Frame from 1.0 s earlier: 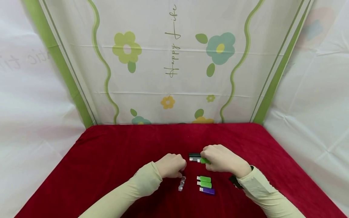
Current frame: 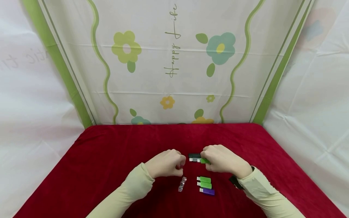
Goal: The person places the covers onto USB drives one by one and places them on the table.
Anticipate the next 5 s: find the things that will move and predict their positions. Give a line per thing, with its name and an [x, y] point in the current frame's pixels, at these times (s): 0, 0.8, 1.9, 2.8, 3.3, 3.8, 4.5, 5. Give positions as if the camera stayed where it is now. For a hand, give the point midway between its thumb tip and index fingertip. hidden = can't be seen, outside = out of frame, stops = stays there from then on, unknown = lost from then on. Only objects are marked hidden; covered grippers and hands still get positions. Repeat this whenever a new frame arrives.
green USB drive: [203, 160] [201, 160] [201, 159] [198, 159] [197, 159] [196, 159] stops
clear USB cap: [181, 168] [180, 163] [182, 161] [185, 161] stops
left hand: [180, 172] [181, 167] [184, 164] stops
right hand: [210, 165] [207, 164] [207, 163] [204, 163] [202, 163] [202, 163] [200, 164] [199, 165]

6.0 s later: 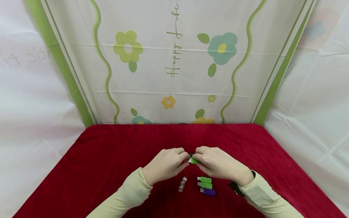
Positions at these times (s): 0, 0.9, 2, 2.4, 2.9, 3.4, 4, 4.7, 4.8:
left hand: [187, 164] [185, 164] [186, 164] [186, 163] [186, 164] [186, 165] [183, 165] [179, 166] [179, 167]

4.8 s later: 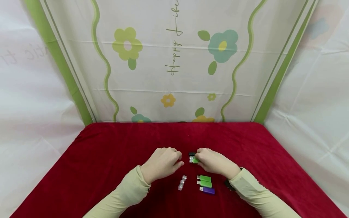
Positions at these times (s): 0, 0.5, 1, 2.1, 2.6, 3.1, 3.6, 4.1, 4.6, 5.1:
green USB drive: [204, 178] [204, 178] [204, 178] [202, 177] [202, 176] [202, 176] [201, 175] [202, 167] [207, 160] [206, 160]
left hand: [179, 166] [178, 166] [179, 167] [179, 169] [179, 169] [179, 169] [178, 169] [179, 170] [185, 178] [183, 181]
right hand: [199, 165] [200, 163] [208, 171] [207, 175] [207, 176] [208, 178] [207, 178] [208, 170] [214, 164] [213, 164]

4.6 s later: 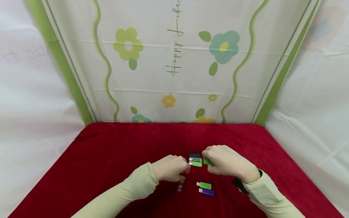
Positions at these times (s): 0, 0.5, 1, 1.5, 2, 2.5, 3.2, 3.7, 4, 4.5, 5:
green USB drive: [207, 161] [206, 161] [205, 163] [205, 164] [205, 161] [204, 158] [202, 155] [200, 154] [200, 155] [200, 155] [197, 157]
clear USB cap: [182, 180] [182, 180] [181, 181] [183, 175] [184, 170] [182, 159] [184, 158] stops
left hand: [184, 179] [182, 182] [181, 182] [185, 183] [185, 175] [184, 162] stops
right hand: [213, 165] [212, 165] [211, 167] [211, 168] [211, 165] [210, 163] [205, 159] [203, 157] [203, 157] [203, 158] [201, 159]

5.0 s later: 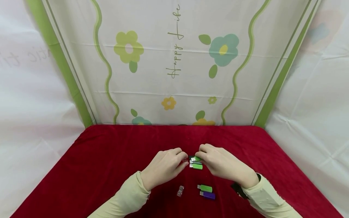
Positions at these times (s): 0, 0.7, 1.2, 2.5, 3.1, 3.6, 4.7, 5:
green USB drive: [197, 159] [195, 159] [195, 161] [195, 162] [194, 162] [193, 161] [192, 162] [190, 163]
left hand: [186, 163] [187, 163] [187, 164] [188, 165] [185, 168] [185, 167] [184, 168] [182, 169]
right hand: [201, 161] [199, 162] [197, 164] [195, 165] [195, 166] [195, 164] [197, 163] [194, 166]

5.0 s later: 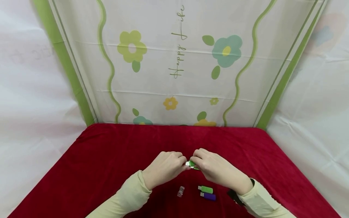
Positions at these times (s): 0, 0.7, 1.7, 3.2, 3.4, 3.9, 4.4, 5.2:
green USB drive: [193, 163] [195, 167] [198, 171] stops
green USB drive: [206, 190] [206, 190] [206, 190] [206, 190] [207, 190] [207, 187] [206, 187] [203, 181]
clear USB cap: [188, 163] [192, 167] [192, 171] stops
left hand: [184, 170] [180, 164] [179, 169] [182, 183] stops
right hand: [196, 166] [200, 171] [205, 175] [211, 189] [212, 189] [212, 188] [213, 187] [209, 184]

